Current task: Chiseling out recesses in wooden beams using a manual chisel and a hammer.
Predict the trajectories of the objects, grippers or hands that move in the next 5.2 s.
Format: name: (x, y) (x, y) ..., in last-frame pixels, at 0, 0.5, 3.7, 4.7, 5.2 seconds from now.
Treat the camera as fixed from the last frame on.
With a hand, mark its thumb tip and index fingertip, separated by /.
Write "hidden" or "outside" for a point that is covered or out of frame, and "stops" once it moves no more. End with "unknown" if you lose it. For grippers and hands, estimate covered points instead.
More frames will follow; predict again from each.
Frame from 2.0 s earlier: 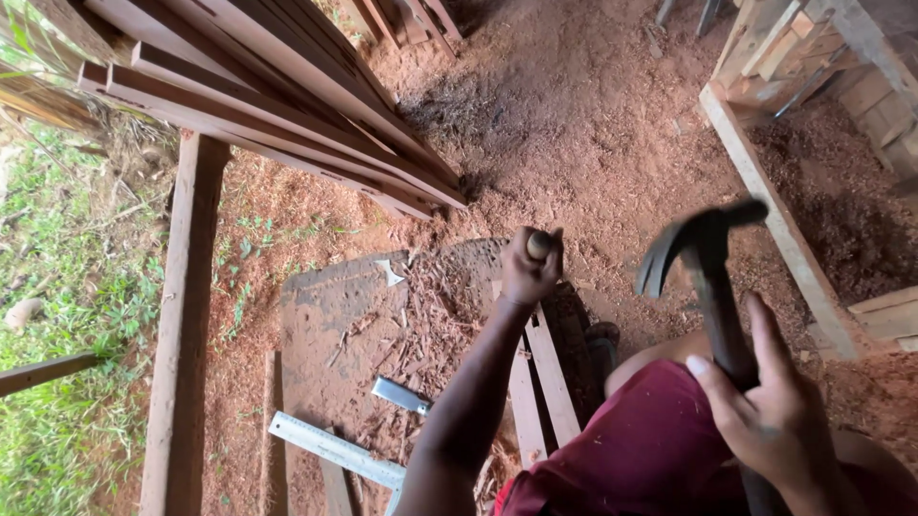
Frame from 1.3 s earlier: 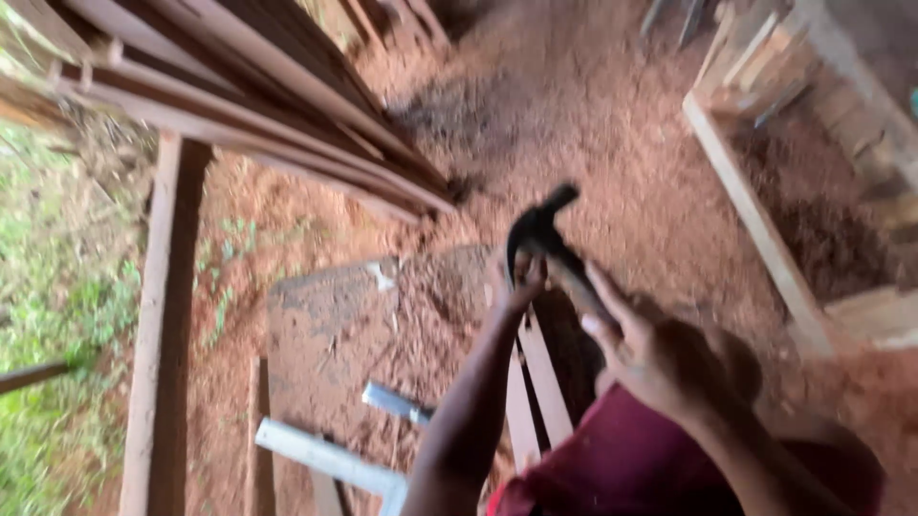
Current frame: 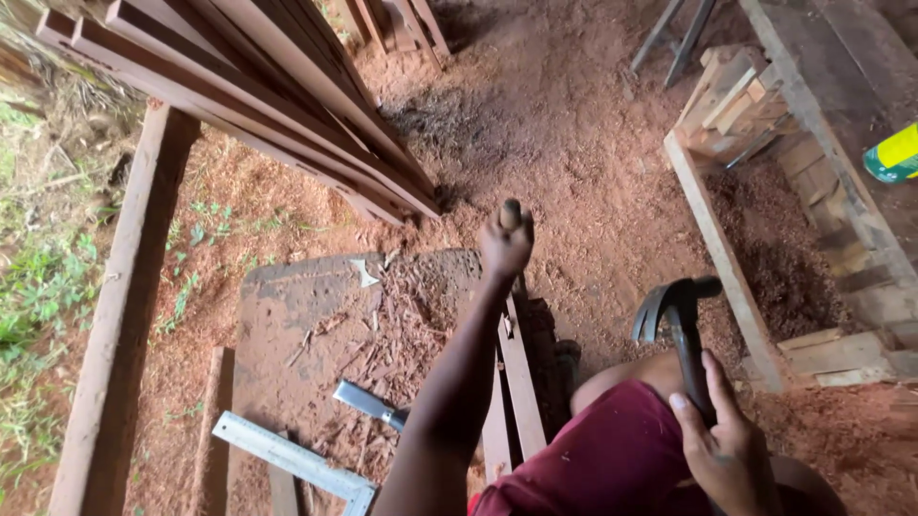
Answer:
claw hammer: (688, 353) (682, 341) (717, 390) (734, 395) (751, 340)
wooden-handled chisel: (509, 224) (477, 194) (470, 225) (470, 256) (503, 271)
left hand: (524, 215)/(517, 224) (492, 192)/(484, 201) (479, 219)/(478, 226) (489, 251)/(482, 258) (523, 275)/(504, 276)
right hand: (679, 394)/(710, 348) (667, 388)/(700, 346) (695, 458)/(742, 428) (697, 434)/(752, 394) (696, 393)/(743, 338)

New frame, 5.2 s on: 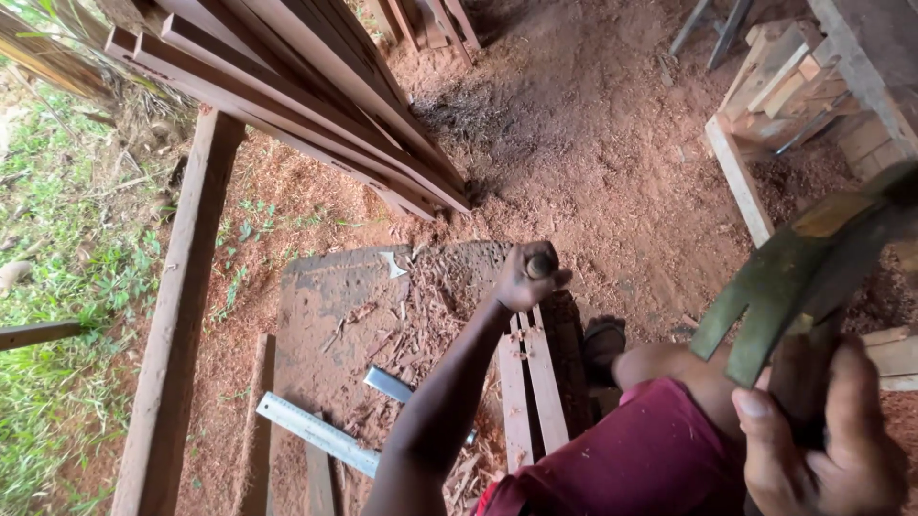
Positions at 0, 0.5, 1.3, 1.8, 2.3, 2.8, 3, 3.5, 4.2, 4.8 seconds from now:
claw hammer: (806, 337) (576, 314) (749, 354) (751, 359) (781, 329) (626, 346) (710, 342) (700, 341) (693, 348) (685, 346)
wooden-handled chisel: (538, 268) (530, 279) (514, 209) (495, 235) (523, 276) (545, 347) (517, 225) (514, 218) (473, 241) (504, 249)
left hand: (559, 273)/(540, 273) (548, 279)/(543, 266) (524, 195)/(526, 212) (520, 224)/(511, 234) (543, 271)/(530, 282) (560, 329)/(553, 332) (541, 216)/(529, 233) (530, 207)/(524, 223) (511, 231)/(487, 223) (531, 240)/(520, 249)
right hand: (743, 392)/(797, 335) (590, 378)/(602, 316) (720, 400)/(763, 346) (724, 412)/(768, 360) (687, 367)/(732, 302) (636, 400)/(650, 347) (693, 390)/(722, 340) (690, 384)/(721, 337) (685, 400)/(715, 355) (676, 398)/(707, 350)

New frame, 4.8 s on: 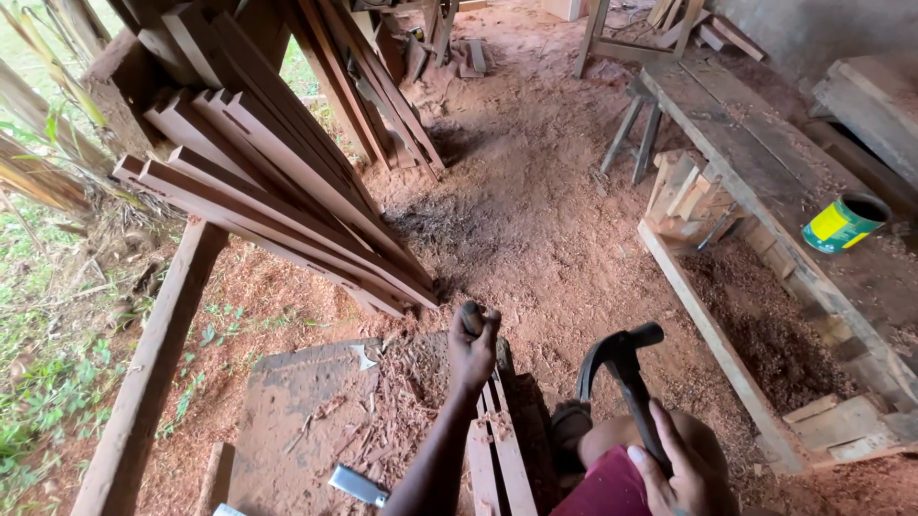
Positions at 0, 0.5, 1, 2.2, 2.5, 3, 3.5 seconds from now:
claw hammer: (635, 401) (627, 396) (624, 395) (643, 406) (655, 390) (531, 362) (682, 378)
wooden-handled chisel: (472, 322) (478, 313) (491, 323) (476, 324) (493, 341) (486, 337) (484, 279)
left hand: (494, 312)/(486, 322) (498, 311)/(489, 308) (514, 322)/(503, 323) (496, 318)/(488, 326) (519, 343)/(499, 346) (510, 351)/(495, 340) (502, 271)/(494, 284)
right hand: (635, 452)/(655, 403) (623, 442)/(645, 390) (623, 442)/(645, 389) (638, 451)/(661, 402) (645, 432)/(679, 389) (545, 417)/(549, 362) (670, 415)/(699, 373)

